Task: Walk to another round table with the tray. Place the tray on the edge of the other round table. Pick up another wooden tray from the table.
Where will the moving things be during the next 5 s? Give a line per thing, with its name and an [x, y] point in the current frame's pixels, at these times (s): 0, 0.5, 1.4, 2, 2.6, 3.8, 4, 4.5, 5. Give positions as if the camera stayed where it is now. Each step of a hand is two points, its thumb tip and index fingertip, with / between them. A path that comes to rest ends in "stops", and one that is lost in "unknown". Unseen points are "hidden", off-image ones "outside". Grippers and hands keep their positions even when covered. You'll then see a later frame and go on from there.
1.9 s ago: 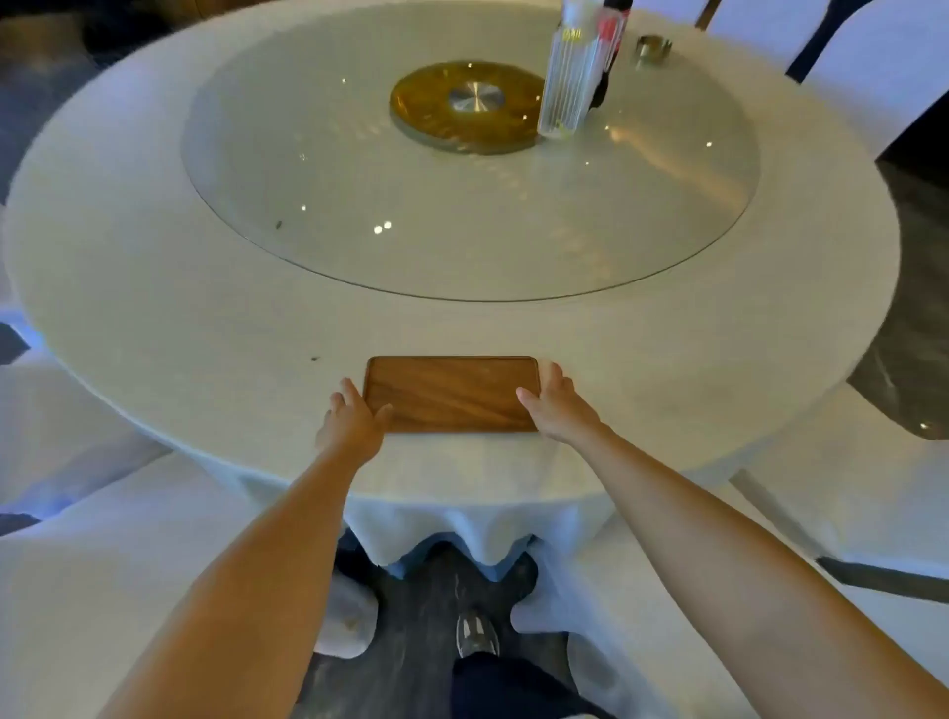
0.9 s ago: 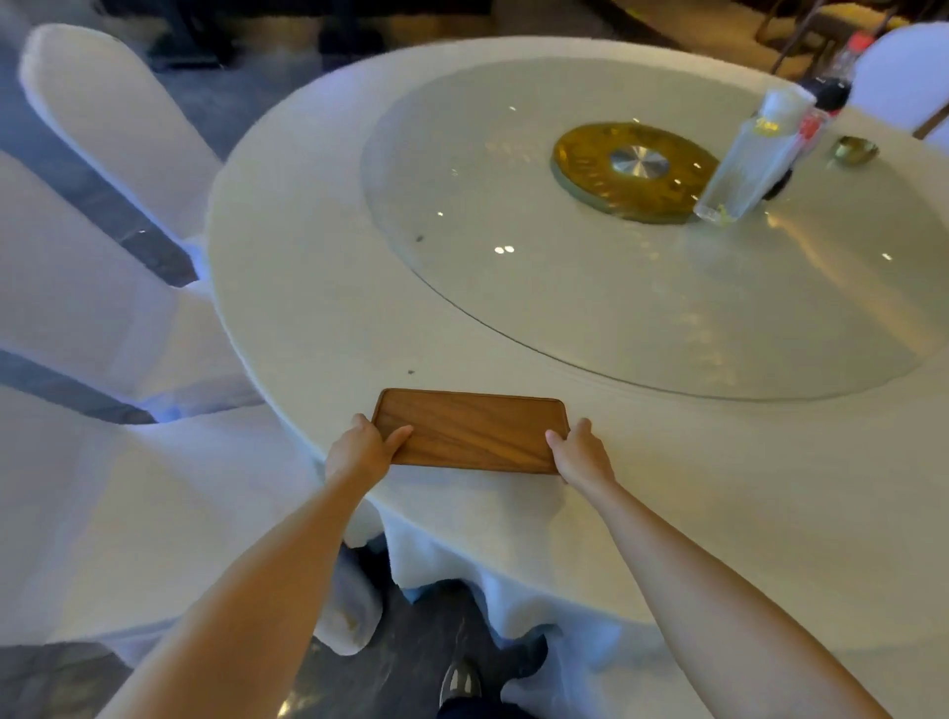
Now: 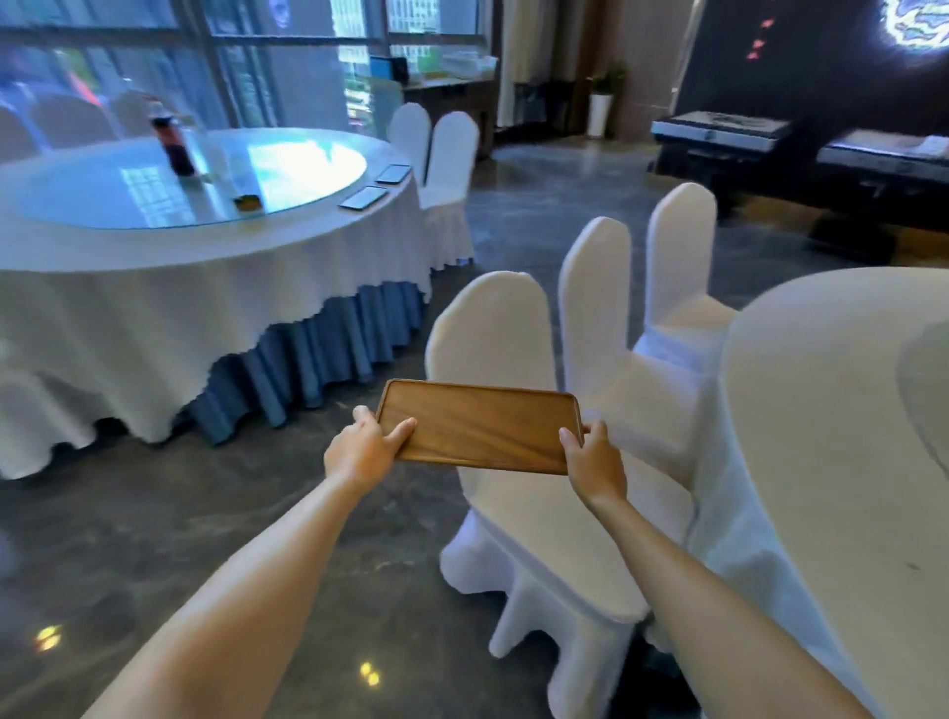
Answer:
light brown wooden tray: [479, 426] [309, 373] [299, 237] [363, 197] [378, 179] [362, 199] [362, 200] [362, 200] [366, 188]
left hand: [407, 414]/[366, 419] [241, 380]/[204, 397] [261, 233]/[240, 243] [334, 195]/[319, 204] [348, 181]/[339, 193] [339, 207]/[342, 218] [340, 206]/[344, 217] [334, 201]/[340, 210] [364, 172]/[363, 179]
right hand: [564, 427]/[576, 432] [380, 355]/[395, 356] [343, 232]/[358, 238] [396, 193]/[406, 199] [405, 171]/[411, 176] [374, 186]/[378, 189] [374, 187]/[377, 191] [373, 183]/[377, 187] [388, 160]/[391, 165]

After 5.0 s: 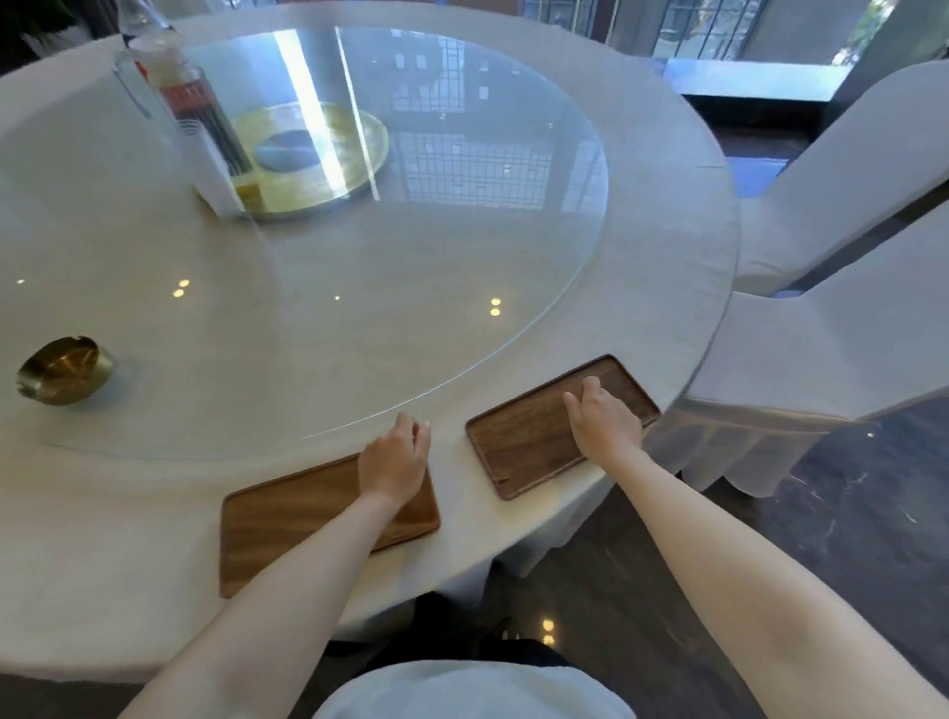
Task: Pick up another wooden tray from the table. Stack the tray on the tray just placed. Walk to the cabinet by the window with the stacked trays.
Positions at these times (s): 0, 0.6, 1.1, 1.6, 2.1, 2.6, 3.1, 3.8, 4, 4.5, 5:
light brown wooden tray: [319, 514] [319, 514] [319, 514] [319, 514] [319, 514] hidden hidden hidden hidden [414, 532] [734, 514]
dark brown wooden tray: [556, 427] [557, 425] [541, 421] [425, 420] [338, 490] [338, 507] [338, 507] [340, 510] [336, 514] [432, 474] [759, 458]
left hand: [423, 420]/[411, 434] [488, 431]/[466, 451] [473, 417]/[447, 435] [322, 421]/[315, 446] [223, 496]/[221, 520] [225, 515]/[224, 530] [226, 514]/[228, 526] [272, 514]/[240, 535] [271, 515]/[239, 536] [372, 451]/[346, 467] [709, 403]/[641, 397]
right hand: [570, 389]/[583, 394] [634, 383]/[645, 388] [631, 388]/[637, 409] [517, 377]/[529, 408] [427, 438]/[445, 463] [421, 459]/[442, 478] [422, 460]/[442, 478] [402, 479]/[435, 496] [401, 485]/[426, 503] [507, 472]/[535, 493] [882, 516]/[887, 543]

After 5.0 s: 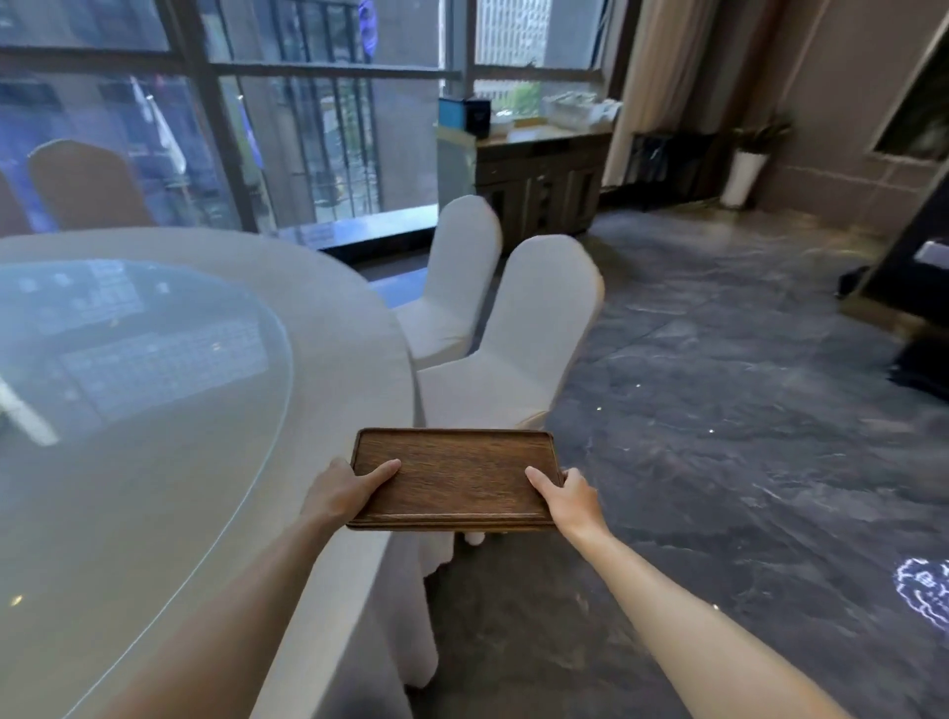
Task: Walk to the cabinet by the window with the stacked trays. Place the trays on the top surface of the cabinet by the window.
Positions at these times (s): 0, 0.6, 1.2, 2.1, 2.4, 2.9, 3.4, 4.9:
light brown wooden tray: [452, 525] [655, 391] [714, 286] [722, 205] [699, 174] [671, 157] [645, 142] [552, 121]
dark brown wooden tray: [454, 474] [651, 363] [711, 273] [714, 199] [691, 169] [664, 155] [638, 140] [546, 121]
left hand: [399, 458]/[363, 483] [609, 340]/[581, 361] [678, 257]/[656, 271] [694, 191]/[674, 204] [674, 162]/[657, 173] [650, 149]/[636, 159] [627, 135]/[615, 143] [537, 119]/[532, 126]
right hand: [526, 464]/[548, 478] [718, 362]/[727, 386] [760, 272]/[760, 289] [745, 192]/[743, 202] [717, 163]/[715, 171] [685, 149]/[682, 155] [655, 135]/[653, 140] [556, 117]/[555, 121]

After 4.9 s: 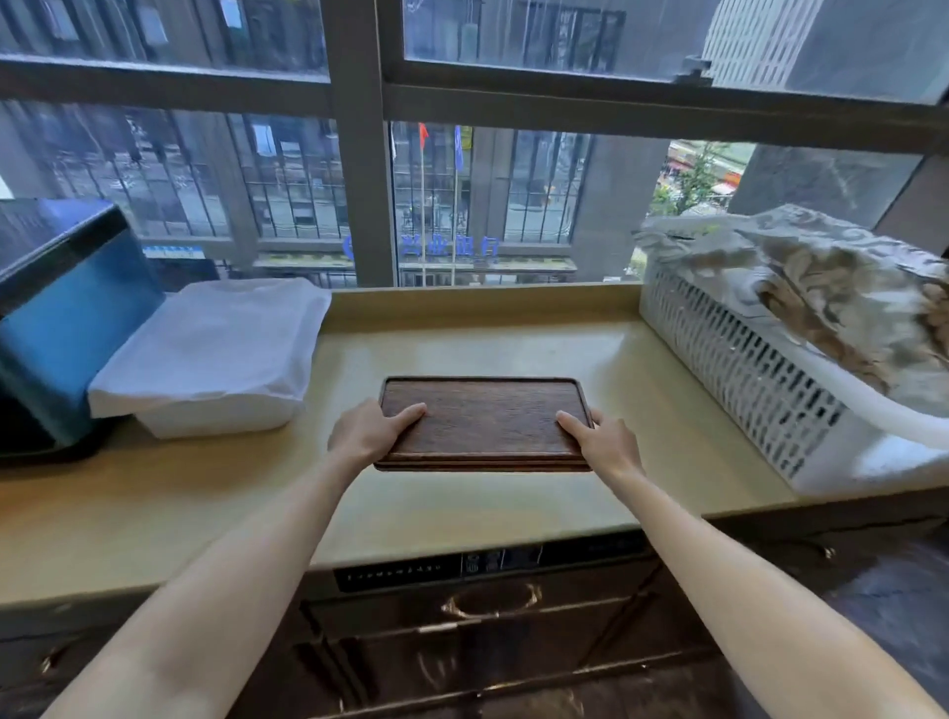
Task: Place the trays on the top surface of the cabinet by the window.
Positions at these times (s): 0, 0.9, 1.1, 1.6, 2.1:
light brown wooden tray: [483, 464] [471, 361] stops
dark brown wooden tray: [483, 418] [469, 333] stops
left hand: [422, 402]/[387, 429] [427, 327]/[399, 345] [427, 323]/[400, 339] [426, 320]/[392, 331] [416, 318]/[393, 331]
right hand: [557, 411]/[561, 419] [517, 322]/[522, 338] [515, 318]/[522, 335] [512, 317]/[531, 329] [514, 315]/[530, 324]

